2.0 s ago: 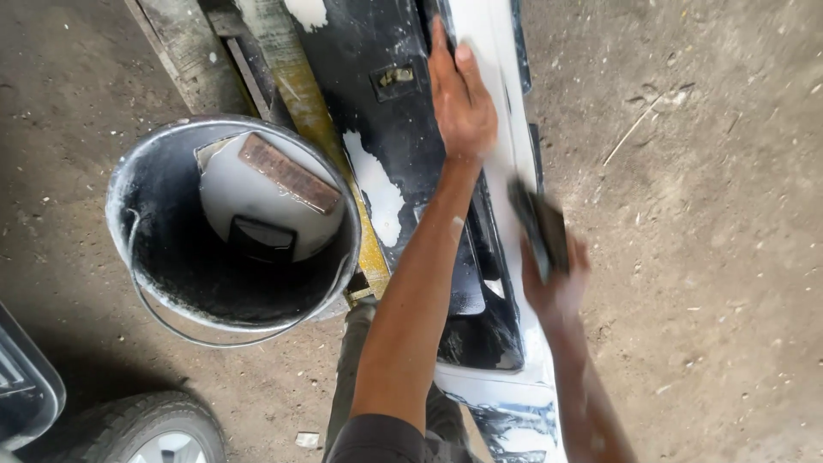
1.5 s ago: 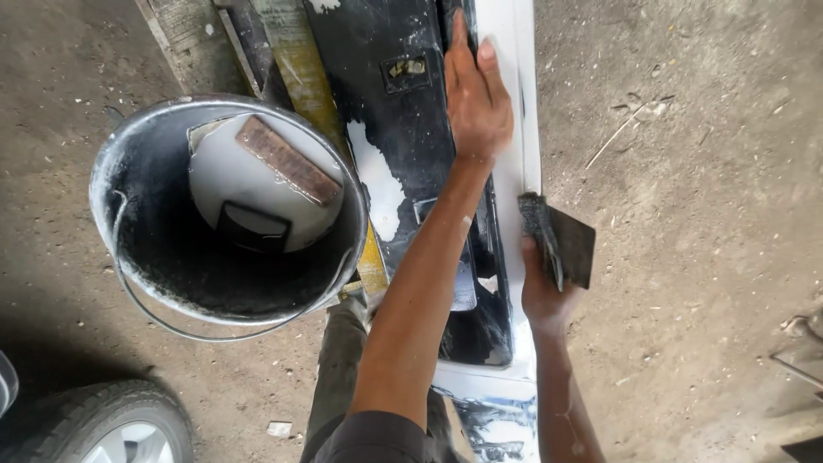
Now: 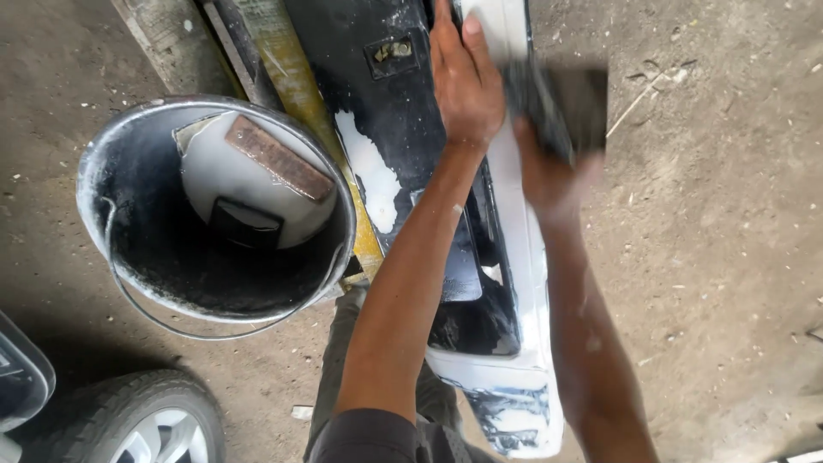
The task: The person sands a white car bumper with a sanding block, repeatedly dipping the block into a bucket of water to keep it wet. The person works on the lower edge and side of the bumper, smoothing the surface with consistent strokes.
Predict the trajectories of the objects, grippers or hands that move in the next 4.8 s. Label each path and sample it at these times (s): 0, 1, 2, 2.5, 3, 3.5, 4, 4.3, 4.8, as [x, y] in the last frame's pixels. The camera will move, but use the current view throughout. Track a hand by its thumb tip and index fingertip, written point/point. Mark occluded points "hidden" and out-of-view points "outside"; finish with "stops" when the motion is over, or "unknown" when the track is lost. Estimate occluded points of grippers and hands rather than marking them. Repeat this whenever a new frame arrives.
dark sanding block wrapped in sandpaper: [556, 111] [568, 232] [560, 162] [561, 229] [601, 360] [620, 419] [626, 435] [535, 405] [323, 275]
left hand: [473, 28]/outside [478, 28]/outside [474, 25]/outside [469, 40]/[457, 12] unknown
right hand: [523, 145]/[551, 137] [534, 224]/[567, 207] [533, 172]/[556, 157] [533, 231]/[561, 222] [576, 360]/[591, 347] [593, 416]/[614, 408] [596, 439]/[608, 429] [508, 411]/[512, 396] [335, 309]/[354, 276]

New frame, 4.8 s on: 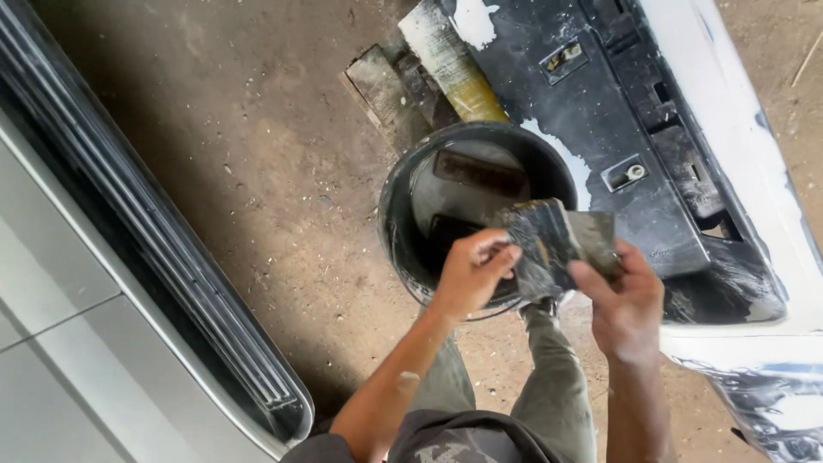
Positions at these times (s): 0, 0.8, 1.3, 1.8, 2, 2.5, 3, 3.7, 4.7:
dark sanding block wrapped in sandpaper: [556, 247] [445, 185] [675, 224] outside outside outside outside outside outside
left hand: [517, 250]/[517, 238] [427, 158]/[429, 164] [415, 161]/[409, 169] [773, 183]/[749, 193] outside outside outside outside [817, 333]/[791, 322]
right hand: [580, 263]/[589, 238] [442, 193]/[474, 171] [667, 246]/[677, 235] outside outside outside outside outside outside

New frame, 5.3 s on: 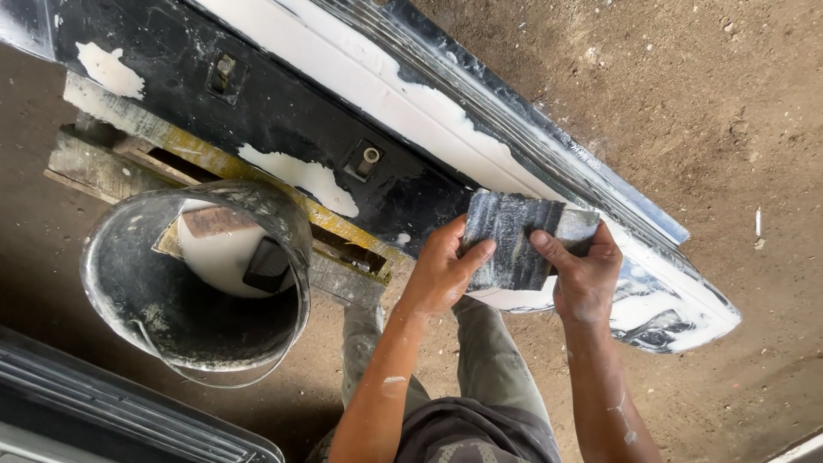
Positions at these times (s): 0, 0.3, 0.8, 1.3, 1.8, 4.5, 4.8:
dark sanding block wrapped in sandpaper: [527, 242] [516, 242] [497, 247] [494, 253] [505, 250] [461, 169] [517, 205]
left hand: [496, 243]/[500, 226] [483, 246]/[486, 213] [461, 254]/[466, 236] [462, 256]/[468, 232] [461, 253]/[458, 233] unknown
right hand: [540, 236]/[559, 213] [528, 239]/[548, 214] [525, 240]/[533, 222] [510, 248]/[524, 228] [509, 247]/[521, 225] [466, 170]/[469, 166] [499, 198]/[504, 196]

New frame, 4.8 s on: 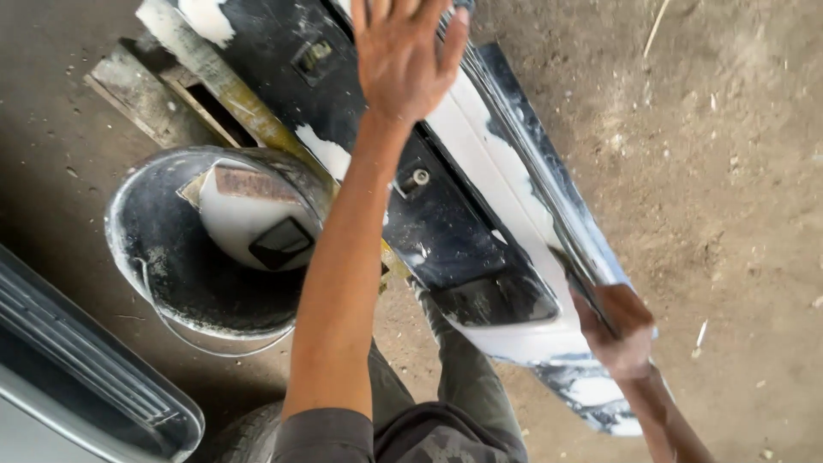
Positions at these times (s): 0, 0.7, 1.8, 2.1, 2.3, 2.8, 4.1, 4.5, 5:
dark sanding block wrapped in sandpaper: [584, 291] [525, 147] [557, 275] [498, 185] [577, 304] [600, 326] [524, 207] [488, 171] [503, 151]
left hand: [463, 13]/outside outside [451, 1]/outside outside outside [531, 7]/[522, 20] outside/[493, 5] outside outside/[488, 1]
right hand: [570, 277]/[573, 276] [512, 171]/[520, 176] [560, 267]/[557, 251] [523, 209]/[525, 180] [570, 288]/[581, 277] [592, 307]/[611, 298] [546, 227]/[559, 207] [520, 187]/[527, 170] [534, 171]/[542, 146]

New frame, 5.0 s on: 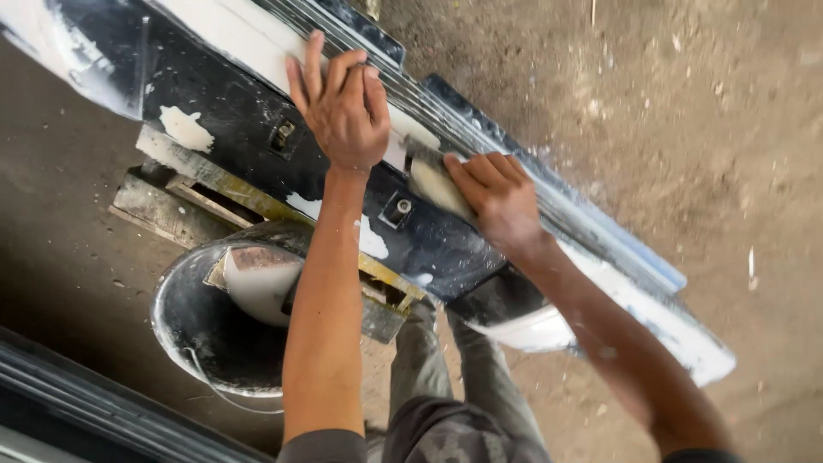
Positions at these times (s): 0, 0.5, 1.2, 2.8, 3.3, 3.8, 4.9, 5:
dark sanding block wrapped in sandpaper: [437, 179] [427, 172] [572, 253] [502, 191] [581, 272] [522, 263] [472, 148] [555, 189]
left hand: [371, 66]/[373, 68] [362, 62]/[364, 66] [340, 63]/[342, 72] unknown
right hand: [471, 185]/[468, 162] [457, 200]/[449, 167] [554, 240]/[540, 216] [507, 196]/[500, 184] [566, 266]/[566, 252] [540, 281]/[529, 254] [483, 172]/[492, 173] [540, 195]/[550, 193]

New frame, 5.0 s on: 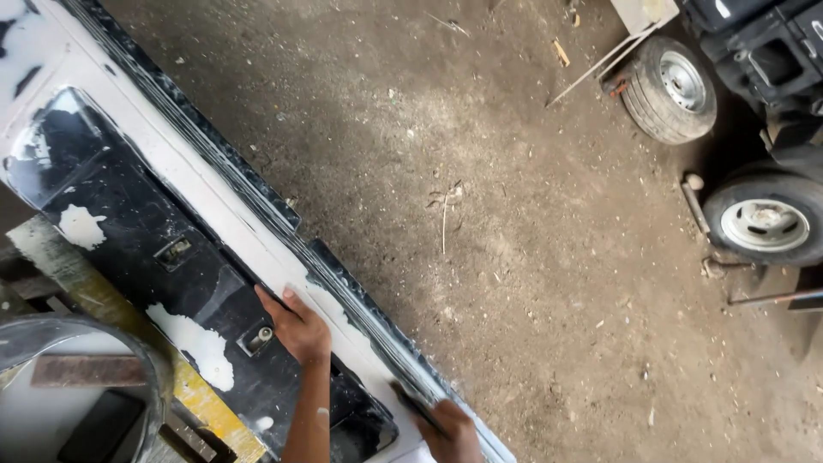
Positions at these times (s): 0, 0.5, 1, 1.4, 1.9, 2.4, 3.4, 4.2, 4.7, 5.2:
dark sanding block wrapped in sandpaper: [418, 406] [415, 380] [397, 348] [410, 368] [393, 353] [382, 334] [372, 317] [409, 374] [350, 319] [347, 283]
left hand: [284, 287]/[251, 285] [288, 288]/[255, 286] [294, 296]/[261, 294] [297, 298]/[265, 295] [294, 302]/[261, 301] [309, 312]/[280, 308] [330, 314]/[307, 305] [332, 320]/[327, 309] [326, 325]/[322, 313] [319, 323]/[315, 309]
right hand: [406, 407]/[414, 408] [398, 386]/[401, 369] [387, 375]/[389, 361] [394, 381]/[399, 367] [386, 377]/[389, 368] [379, 358]/[385, 349] [375, 345]/[384, 344] [399, 383]/[409, 388] [338, 319]/[348, 321] [333, 287]/[342, 281]

